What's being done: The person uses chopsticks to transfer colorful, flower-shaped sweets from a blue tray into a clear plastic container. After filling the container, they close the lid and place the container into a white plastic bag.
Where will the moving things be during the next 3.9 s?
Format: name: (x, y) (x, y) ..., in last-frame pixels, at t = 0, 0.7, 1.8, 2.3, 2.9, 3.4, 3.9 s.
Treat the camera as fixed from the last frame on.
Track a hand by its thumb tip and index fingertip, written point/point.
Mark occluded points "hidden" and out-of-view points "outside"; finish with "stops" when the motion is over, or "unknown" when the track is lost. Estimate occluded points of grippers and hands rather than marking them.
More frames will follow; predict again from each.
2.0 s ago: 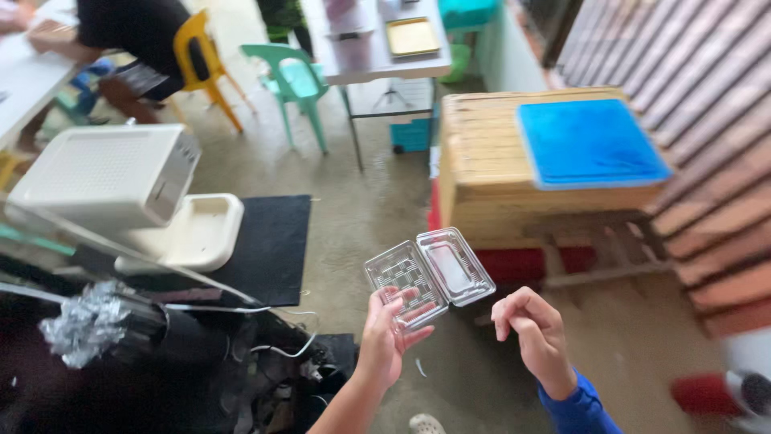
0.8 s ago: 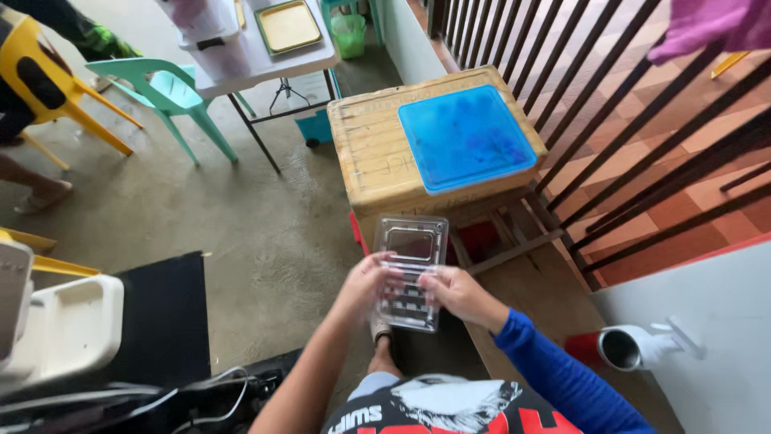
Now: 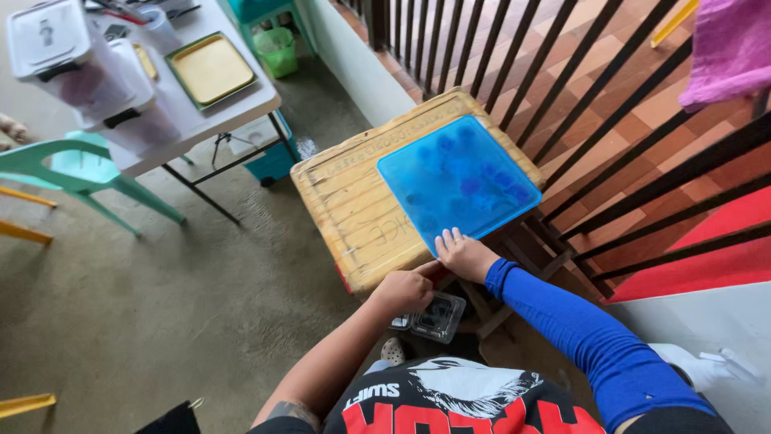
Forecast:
clear plastic clamshell container: (428, 316) (429, 302) (374, 332) (362, 310) outside outside outside
blue plastic lid: (458, 183) (500, 113) (492, 162) (483, 169) stops
translucent white tray of sweets: hidden (454, 182) (388, 212) stops
left hand: (429, 292)/(423, 297) (431, 250)/(429, 276) (351, 288)/(366, 310) (317, 328)/(348, 317) outside outside unknown
right hand: (443, 258)/(443, 238) (553, 143)/(549, 138) (567, 168)/(541, 167) (453, 242)/(450, 248) outside outside outside

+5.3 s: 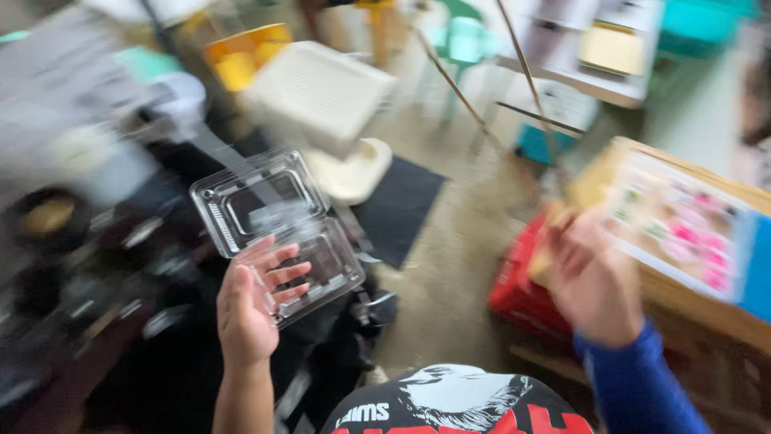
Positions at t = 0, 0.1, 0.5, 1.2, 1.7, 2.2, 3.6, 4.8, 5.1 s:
clear plastic clamshell container: (279, 235) (348, 215) (581, 208) (626, 181) (634, 147) (635, 153) (660, 165) (679, 186) (668, 184)
gold chopstick-like tongs: (512, 133) (561, 202) outside (756, 312) (745, 265) (748, 266) outside (766, 222) (750, 218)
pale pink and white sweet: (680, 250) (680, 250) (680, 250) (680, 250) (680, 250) (679, 249) (685, 218) (665, 203) (614, 219)
left hand: (236, 267)/(268, 242) (313, 234)/(339, 220) (553, 209)/(567, 207) (605, 180)/(612, 177) (615, 144)/(623, 144) (621, 151)/(625, 150) (650, 166)/(654, 165) (662, 181)/(667, 181) (654, 180)/(657, 179)
right hand: (591, 216)/(591, 245) (596, 304)/(585, 282) (743, 409)/(718, 376) (749, 345)/(769, 350) (742, 294)/outside (750, 298)/outside outside outside (759, 256)/outside

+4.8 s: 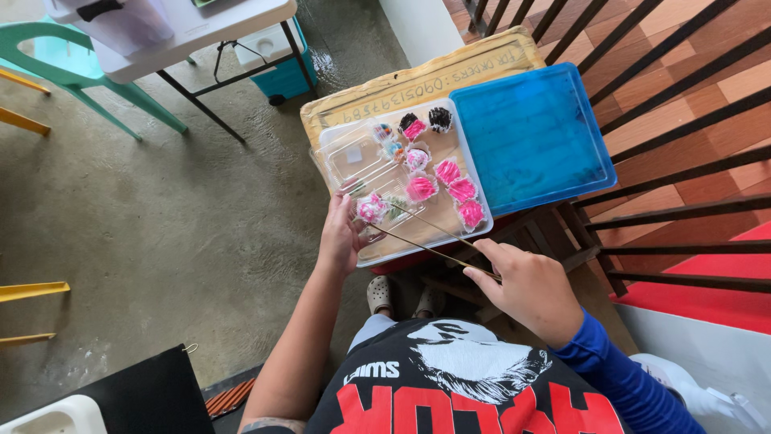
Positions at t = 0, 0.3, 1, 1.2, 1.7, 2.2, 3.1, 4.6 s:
clear plastic clamshell container: (367, 183) (357, 187) (305, 178) (309, 180) (306, 184) (305, 185) (309, 174) (295, 160)
gold chopstick-like tongs: (436, 241) (424, 241) (482, 196) (465, 188) (439, 166) (434, 162) (450, 183) (459, 170)
pale pink and white sweet: (371, 209) (364, 211) (319, 207) (323, 208) (322, 213) (322, 212) (322, 202) (313, 189)
left hand: (347, 198)/(355, 182) (341, 202)/(347, 185) (291, 201)/(297, 182) (294, 200)/(301, 181) (291, 206)/(298, 189) (291, 205)/(298, 187) (292, 195)/(299, 178) (283, 183)/(291, 163)
right hand: (469, 272)/(478, 248) (458, 272)/(468, 247) (498, 227)/(521, 207) (483, 213)/(511, 200) (449, 190)/(473, 181) (451, 176)/(463, 174) (457, 206)/(485, 195) (474, 192)/(494, 181)

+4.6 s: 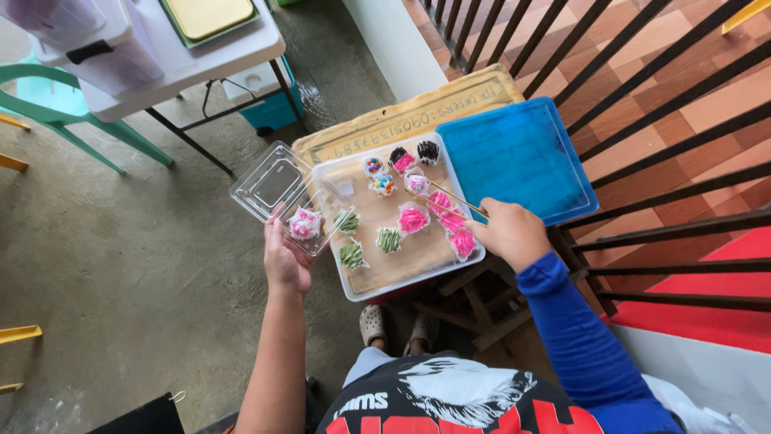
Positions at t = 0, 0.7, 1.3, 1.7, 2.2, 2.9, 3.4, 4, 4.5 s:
clear plastic clamshell container: (289, 199) (277, 205) (325, 172) (323, 173) (316, 175) (343, 175) (347, 180) (352, 190) (340, 186)
gold chopstick-like tongs: (451, 204) (382, 204) (462, 206) (450, 214) (439, 189) (447, 208) (430, 223) (433, 231) (433, 253)
pale pink and white sweet: (305, 224) (294, 230) (332, 208) (330, 207) (325, 209) (349, 203) (353, 208) stops
pale pink and white sweet: (416, 182) (345, 187) stops
dark chocolate sweet: (428, 152) (428, 152) (428, 152) (428, 152) (428, 152) (403, 159) (376, 189) (381, 198) (374, 193)
left hand: (277, 222)/(284, 202) (263, 231)/(271, 210) (304, 200)/(315, 177) (301, 199)/(319, 178) (295, 202)/(309, 180) (323, 193)/(332, 175) (329, 198)/(337, 182) (330, 208)/(343, 192) (326, 208)/(329, 188)
right hand: (466, 225)/(484, 214) (397, 224)/(403, 200) (473, 230)/(500, 227) (455, 230)/(482, 219) (447, 220)/(468, 213) (481, 249)/(494, 227) (462, 261)/(473, 233) (467, 272)/(485, 248) (471, 290)/(483, 263)

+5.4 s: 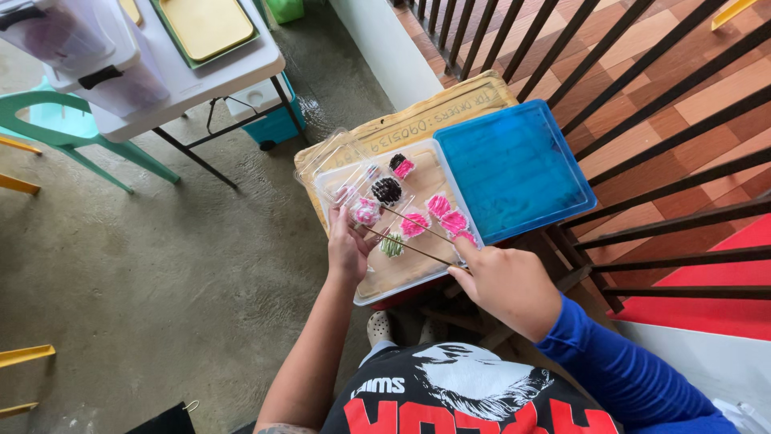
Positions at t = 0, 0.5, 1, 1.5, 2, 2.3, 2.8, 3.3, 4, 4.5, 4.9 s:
clear plastic clamshell container: (354, 188) (349, 188) (306, 184) (319, 183) (324, 186) (321, 188) (318, 187) (329, 187) (337, 199) (342, 200) (318, 193)
gold chopstick-like tongs: (416, 235) (423, 251) (470, 269) (479, 261) (449, 244) (449, 246) (443, 240) (441, 244) (401, 250) (411, 258) (468, 269)
pale pink and white sweet: (366, 212) (357, 224) (420, 247) (414, 255) stops
dark chocolate sweet: (387, 190) (380, 189) (340, 184) (353, 186) (358, 189) (356, 190) (353, 188) (362, 190) (368, 200) (375, 203) (352, 194)
bright pink sweet: (413, 224) (413, 224) (413, 224) (413, 224) (413, 224) (408, 222) (409, 219) (386, 209) (350, 223) (356, 225) (334, 217)
left hand: (344, 208)/(346, 189) (335, 208)/(340, 190) (296, 209)/(304, 192) (307, 211)/(314, 193) (312, 212)/(318, 192) (309, 213)/(316, 195) (306, 212)/(313, 194) (317, 212)/(323, 192) (325, 223)/(328, 206) (327, 222)/(334, 207) (299, 216)/(313, 200)
right hand: (451, 271)/(461, 249) (460, 272)/(461, 264) (499, 296)/(510, 278) (504, 286)/(523, 275) (473, 271)/(489, 259) (473, 273)/(489, 257) (466, 271)/(476, 251) (477, 285)/(484, 259) (433, 280)/(442, 258) (445, 299)/(464, 280) (491, 302)/(510, 284)

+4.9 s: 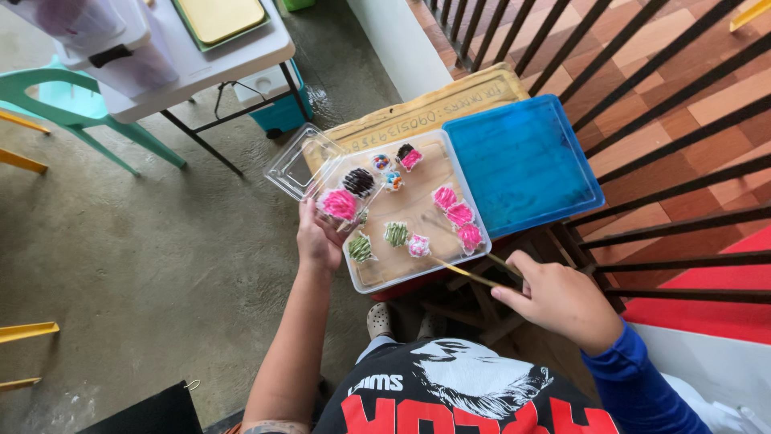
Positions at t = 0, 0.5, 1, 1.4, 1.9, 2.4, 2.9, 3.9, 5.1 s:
clear plastic clamshell container: (324, 178) (325, 179) (401, 235) (395, 275) (386, 298) (425, 374) outside outside outside
gold chopstick-like tongs: (472, 259) (499, 206) (478, 193) (409, 216) (420, 229) (484, 308) (460, 351) outside outside
dark chocolate sweet: (358, 182) (356, 186) (419, 250) (410, 277) (403, 291) (439, 363) (418, 425) outside outside
bright pink sweet: (340, 205) (337, 207) (385, 253) (377, 271) (372, 299) (409, 376) outside outside outside
left hand: (305, 201)/(319, 186) (307, 203)/(317, 187) (364, 226)/(385, 213) (356, 251)/(382, 241) (361, 300)/(362, 274) (404, 394)/(392, 356) outside outside outside
right hand: (495, 292)/(515, 275) (509, 247)/(520, 237) (486, 204)/(454, 216) (418, 259)/(402, 260) (421, 275)/(414, 275) (473, 369)/(471, 363) (452, 418)/(450, 412) outside outside

